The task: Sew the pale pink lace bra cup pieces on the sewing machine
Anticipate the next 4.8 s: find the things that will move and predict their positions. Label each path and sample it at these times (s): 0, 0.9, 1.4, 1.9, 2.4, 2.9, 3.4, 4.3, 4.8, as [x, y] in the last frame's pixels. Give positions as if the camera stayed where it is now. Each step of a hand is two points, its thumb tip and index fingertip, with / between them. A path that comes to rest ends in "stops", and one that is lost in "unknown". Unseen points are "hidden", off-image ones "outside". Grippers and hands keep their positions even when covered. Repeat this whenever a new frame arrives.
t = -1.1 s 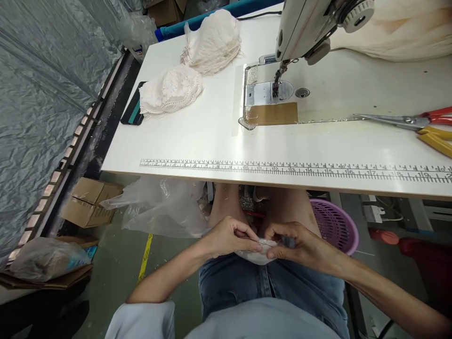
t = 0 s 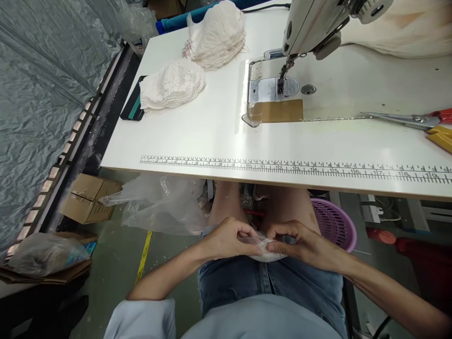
left hand: [267, 255]/[261, 249] [263, 257]/[260, 250] [258, 258]/[258, 251] [251, 259]/[257, 256] [264, 256]/[264, 252] [262, 259]/[263, 251] [265, 255]/[260, 252] [267, 251]/[265, 251] [269, 250]/[264, 251]
right hand: [267, 247]/[269, 252] [266, 250]/[270, 256] [265, 251]/[269, 255] [268, 252]/[271, 256] [265, 251]/[270, 256] [267, 252]/[269, 256] [267, 254]/[271, 258] stops

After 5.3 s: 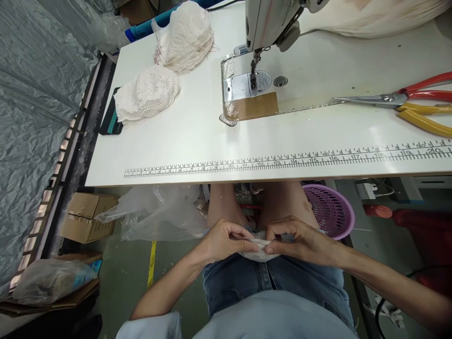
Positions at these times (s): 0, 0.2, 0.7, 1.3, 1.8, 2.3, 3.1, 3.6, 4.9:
pale pink lined lace bra cup: [258, 250] [259, 250] [259, 248] [260, 247] [260, 247] [261, 247] [264, 258] [265, 251] [214, 244]
left hand: [264, 249]/[259, 247] [265, 248]/[261, 246] [263, 253]/[261, 245] [260, 254]/[258, 242] [263, 252]/[259, 244] [263, 259]/[259, 250] [255, 263]/[257, 259] [261, 258]/[261, 251] [190, 262]/[204, 249]
right hand: [265, 250]/[273, 254] [263, 248]/[269, 249] [260, 249]/[265, 247] [258, 253]/[263, 249] [257, 249]/[265, 249] [256, 249]/[266, 253] [256, 255]/[267, 257] [259, 249]/[274, 252] [197, 231]/[219, 229]

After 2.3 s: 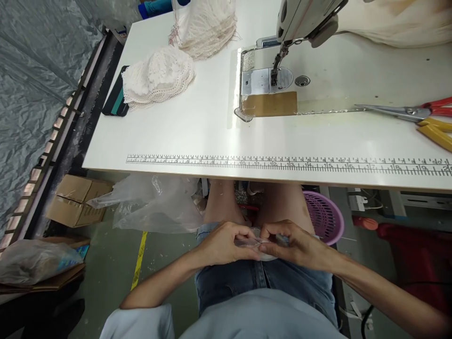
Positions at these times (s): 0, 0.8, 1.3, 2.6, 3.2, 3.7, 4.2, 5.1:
pale pink lined lace bra cup: [260, 247] [263, 258] [265, 251] [217, 240] outside [201, 17] stops
pale pink lace cup piece: hidden hidden hidden hidden hidden hidden [172, 83] [208, 114]
pale pink lace cup piece: hidden hidden hidden hidden hidden hidden [167, 69] [170, 41]
left hand: [264, 258]/[259, 250] [255, 261]/[256, 258] [263, 257]/[262, 250] [193, 256]/[205, 244] outside [171, 34]/[174, 6] [153, 55]/[156, 56] unknown
right hand: [259, 248]/[267, 253] [258, 254]/[268, 257] [262, 248]/[275, 253] [207, 225]/[228, 225] outside outside [176, 54]/[186, 64] unknown

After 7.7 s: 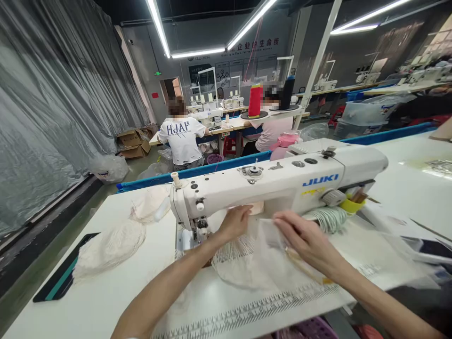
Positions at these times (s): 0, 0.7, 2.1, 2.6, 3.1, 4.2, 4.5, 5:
sheer mesh lining piece: [267, 243] outside outside [251, 260] [271, 262] [259, 254] stops
sheer mesh lining piece: hidden hidden hidden hidden hidden [243, 214] [243, 216] [257, 235]
right hand: [278, 221]/[276, 228] [204, 310]/[213, 325] [236, 337]/outside [262, 241]/[266, 240] [288, 239]/[289, 237] [235, 202]/[234, 199] [240, 206]/[242, 208] [271, 218]/[271, 225]

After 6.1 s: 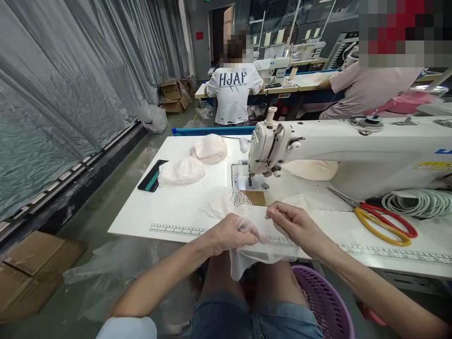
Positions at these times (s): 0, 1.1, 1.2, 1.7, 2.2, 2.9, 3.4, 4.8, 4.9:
pale pink lace cup piece: [227, 202] [245, 209] [249, 207] [247, 210] [245, 215] [259, 212] [256, 209] [253, 201] [252, 198]
sheer mesh lining piece: [260, 250] [251, 217] [255, 214] [248, 217] [246, 219] [259, 217] [257, 213] [254, 205] [253, 201]
left hand: [260, 240]/[267, 243] [243, 237]/[239, 214] [249, 245]/[244, 215] [242, 199]/[240, 192] [250, 197]/[250, 193] [255, 195]/[257, 188] [256, 197]/[257, 191] [250, 188]/[251, 190] [250, 184]/[249, 187]
right hand: [267, 207]/[269, 219] [286, 220]/[280, 208] [293, 214]/[286, 205] [275, 203]/[270, 193] [249, 202]/[250, 192] [260, 191]/[260, 196] [260, 188]/[258, 193] [263, 190]/[256, 190] [263, 187]/[256, 186]

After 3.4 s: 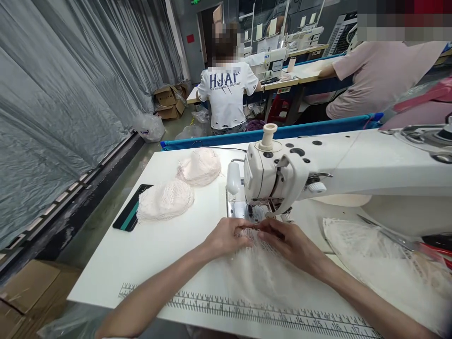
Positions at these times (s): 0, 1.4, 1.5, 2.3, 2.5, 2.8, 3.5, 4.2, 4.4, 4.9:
pale pink lace cup piece: [258, 259] [253, 244] [253, 239] [258, 248] [256, 252] [256, 233] [255, 228] [256, 228] [256, 228] [256, 224]
sheer mesh lining piece: [260, 268] [255, 251] [254, 245] [269, 268] [262, 260] [259, 242] [259, 233] [260, 234] [260, 233] [259, 228]
left hand: [256, 242]/[257, 227] [249, 223]/[250, 226] [248, 216]/[248, 220] [257, 257]/[262, 252] [258, 238]/[260, 239] [256, 242]/[254, 235] [255, 245]/[261, 249] [255, 248]/[260, 251] [255, 251]/[263, 249] [259, 249]/[264, 246]
right hand: [261, 229]/[260, 234] [266, 231]/[257, 228] [265, 225]/[256, 221] [262, 259]/[270, 257] [267, 250]/[268, 251] [270, 237]/[262, 236] [278, 254]/[267, 258] [276, 258]/[271, 262] [276, 258]/[272, 264] [268, 263]/[263, 240]

